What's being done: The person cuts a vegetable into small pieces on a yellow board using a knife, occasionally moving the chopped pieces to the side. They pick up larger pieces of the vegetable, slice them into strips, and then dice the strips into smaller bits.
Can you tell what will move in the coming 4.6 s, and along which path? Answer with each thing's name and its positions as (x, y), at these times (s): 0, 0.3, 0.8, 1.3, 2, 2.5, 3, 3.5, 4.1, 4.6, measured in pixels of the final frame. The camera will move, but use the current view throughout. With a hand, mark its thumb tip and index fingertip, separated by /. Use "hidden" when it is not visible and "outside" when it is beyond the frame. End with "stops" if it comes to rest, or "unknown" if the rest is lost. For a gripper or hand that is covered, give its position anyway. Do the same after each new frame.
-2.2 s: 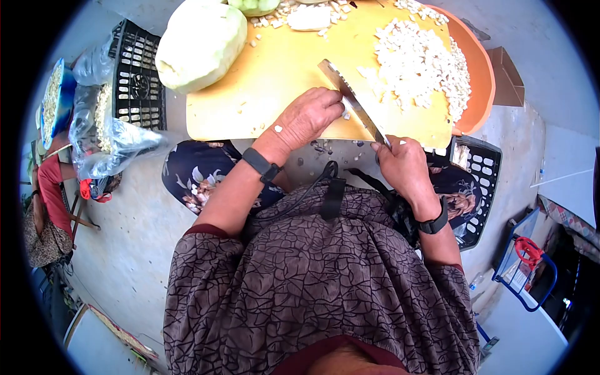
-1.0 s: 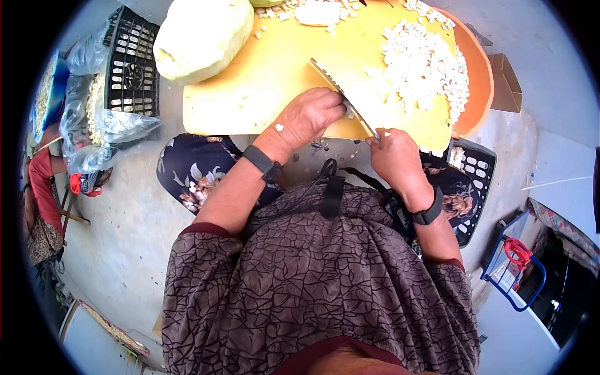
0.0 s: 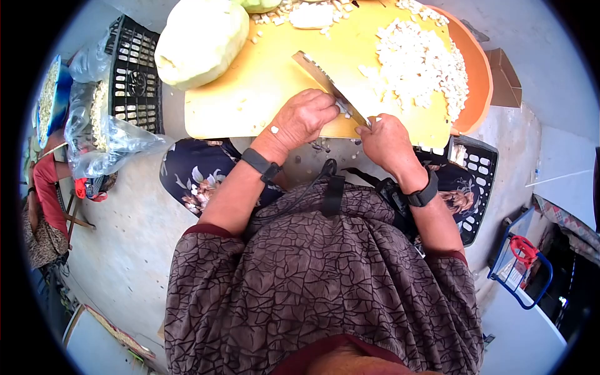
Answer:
steel cleaver: (336, 93) (340, 100) (342, 97) (334, 97) (369, 93) (368, 93) (355, 99) (341, 95) (347, 98) (342, 81)
left hand: (324, 117)/(332, 114) (325, 118)/(332, 114) (323, 116)/(332, 111) (323, 114)/(333, 109) (335, 112)/(346, 101) (345, 112)/(348, 95) (339, 112)/(343, 101) (336, 109)/(344, 102) (333, 111)/(338, 106) (333, 111)/(337, 109)
right hand: (358, 129)/(368, 133) (363, 136)/(372, 141) (366, 137)/(374, 142) (358, 135)/(367, 141) (381, 140)/(386, 146) (380, 139)/(384, 144) (372, 139)/(379, 146) (363, 132)/(369, 137) (369, 139)/(376, 144) (358, 121)/(366, 128)

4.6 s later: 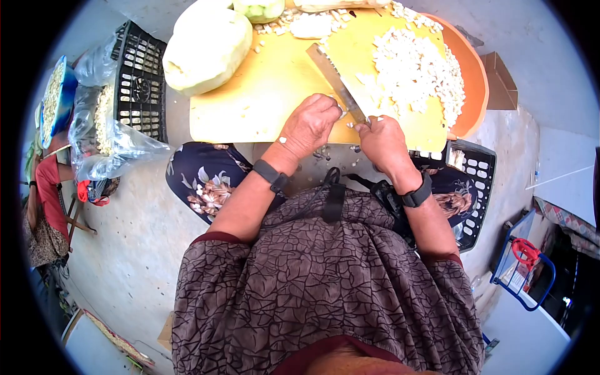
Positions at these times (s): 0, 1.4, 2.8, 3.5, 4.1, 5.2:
steel cleaver: (341, 88) (343, 143) (397, 86) (399, 74) (393, 71) (363, 71)
white vegetable slab: (311, 25) (311, 25) (311, 25) (311, 25) (324, 29) (344, 97)
left hand: (333, 118)/(337, 115) (320, 107)/(320, 97) (287, 75)/(289, 72) (304, 42)/(308, 27) (314, 34)/(323, 18) (329, 107)/(340, 95)
right hand: (357, 127)/(365, 133) (392, 167)/(395, 158) (397, 102)/(397, 111) (397, 92)/(395, 100) (390, 95)/(390, 104) (378, 103)/(387, 109)

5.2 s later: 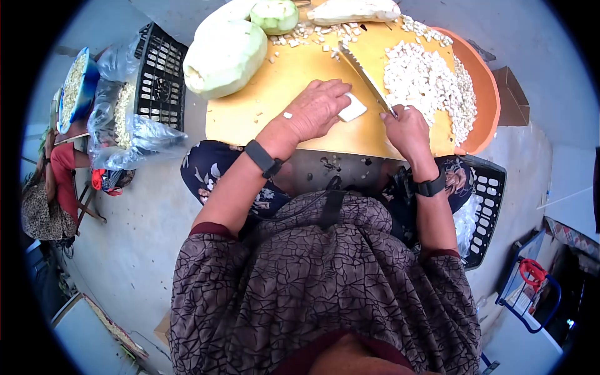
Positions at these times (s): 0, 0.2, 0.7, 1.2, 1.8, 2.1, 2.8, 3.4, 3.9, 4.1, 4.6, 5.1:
steel cleaver: (369, 82) (367, 86) (363, 111) (369, 108) (363, 116) (364, 118) (356, 117) (357, 105) (354, 113) (346, 108) (352, 103) (342, 109)
white vegetable slab: (350, 107) (354, 118) (360, 121) (356, 117) (354, 116) (353, 117) (355, 120) (352, 115) (351, 116) (349, 117) (350, 116) (348, 121)
left hand: (335, 117)/(346, 106) (343, 128)/(355, 113) (346, 136)/(355, 125) (344, 134)/(353, 121) (346, 136)/(352, 123) (347, 136)/(352, 123) (346, 133)/(351, 125) (343, 132)/(349, 122) (342, 132)/(348, 124) (343, 131)/(346, 125) (338, 128)/(344, 123) (339, 129)/(340, 126)
right hand: (383, 114)/(392, 121) (380, 116)/(390, 122) (386, 146)/(394, 147) (383, 145)/(387, 149) (381, 148)/(387, 149) (380, 150)/(387, 151) (387, 152)/(388, 158) (375, 142)/(380, 146) (376, 148)/(382, 153) (370, 142)/(374, 147) (374, 143)/(379, 147) (367, 144)/(374, 150)

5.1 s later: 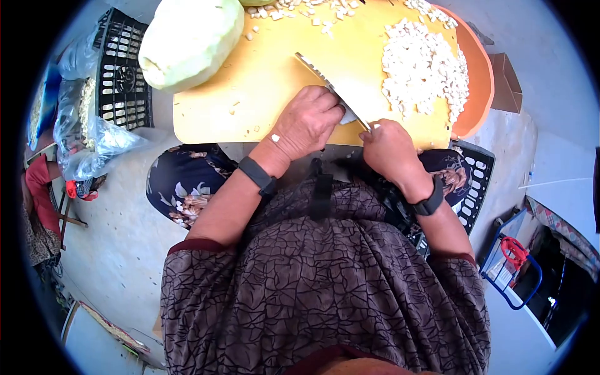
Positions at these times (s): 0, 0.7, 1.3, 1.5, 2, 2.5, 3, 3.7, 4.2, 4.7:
steel cleaver: (336, 94) (339, 98) (336, 85) (336, 94) (323, 84) (331, 87) (337, 90) (332, 95) (324, 95) (343, 95)
white vegetable slab: (346, 113) (343, 112) (343, 114) (343, 114) (341, 116) (339, 116) (339, 116) (338, 117) (335, 120) (338, 110)
left hand: (332, 119)/(335, 116) (329, 120)/(331, 119) (327, 119)/(334, 115) (326, 118)/(330, 117) (327, 120)/(331, 118) (327, 111)/(327, 109) (328, 114)/(333, 110) (323, 123)/(331, 117) stops
right hand: (364, 136)/(370, 141) (365, 142)/(371, 146) (357, 127)/(366, 132) (364, 140)/(372, 145) (348, 130)/(358, 130) (354, 133)/(362, 133) (357, 134)/(358, 124) (354, 139)/(367, 142) (348, 143)/(360, 143) (364, 142)/(375, 149)

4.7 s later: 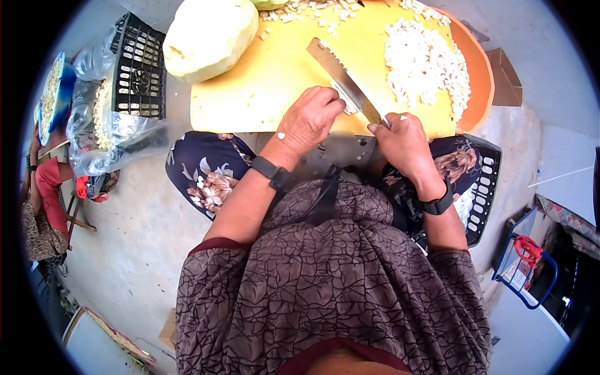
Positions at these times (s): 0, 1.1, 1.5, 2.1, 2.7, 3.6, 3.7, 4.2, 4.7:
steel cleaver: (349, 84) (355, 100) (363, 105) (357, 176) (377, 138) (397, 93) (393, 93) (390, 95) (391, 89)
white vegetable slab: (345, 99) (344, 101) (344, 101) (346, 94) (347, 88) (346, 101) (347, 104) (345, 79) (344, 73)
left hand: (333, 112)/(340, 106) (303, 74)/(306, 69) (306, 61)/(310, 52) (370, 156)/(376, 133) (337, 75)/(349, 72) (341, 109)/(360, 91) (342, 114)/(366, 94) (346, 92)/(353, 68) (339, 90)/(346, 74)
right hand: (372, 126)/(383, 134) (382, 137)/(386, 126) (398, 148)/(402, 135) (409, 189)/(413, 171) (420, 161)/(425, 144) (407, 132)/(408, 147) (406, 133)/(408, 146) (402, 134)/(402, 140) (403, 129)/(405, 139)

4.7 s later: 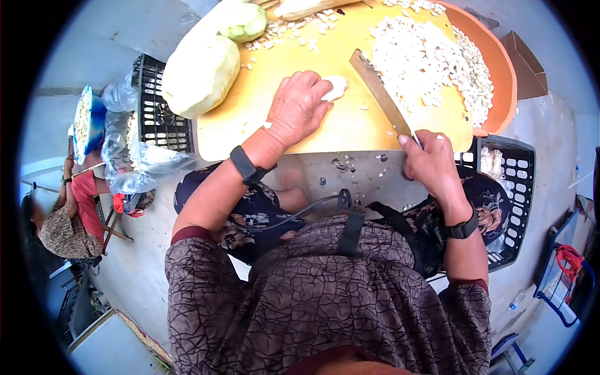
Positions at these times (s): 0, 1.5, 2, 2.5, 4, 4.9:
steel cleaver: (382, 96) (393, 95) (395, 96) (390, 94) (392, 110) (392, 111)
white vegetable slab: (333, 88) (331, 93) (349, 104) (367, 116) (378, 117) (376, 120)
left hand: (326, 106)/(329, 89) (324, 107)/(326, 93) (345, 124)/(347, 108) (361, 129)/(360, 114) (365, 128)/(366, 120) (358, 129)/(360, 125)
right hand: (401, 139)/(409, 150) (408, 132)/(411, 151) (408, 136)/(413, 148) (405, 141)/(411, 148) (411, 159)/(412, 170) (408, 160)/(412, 170)

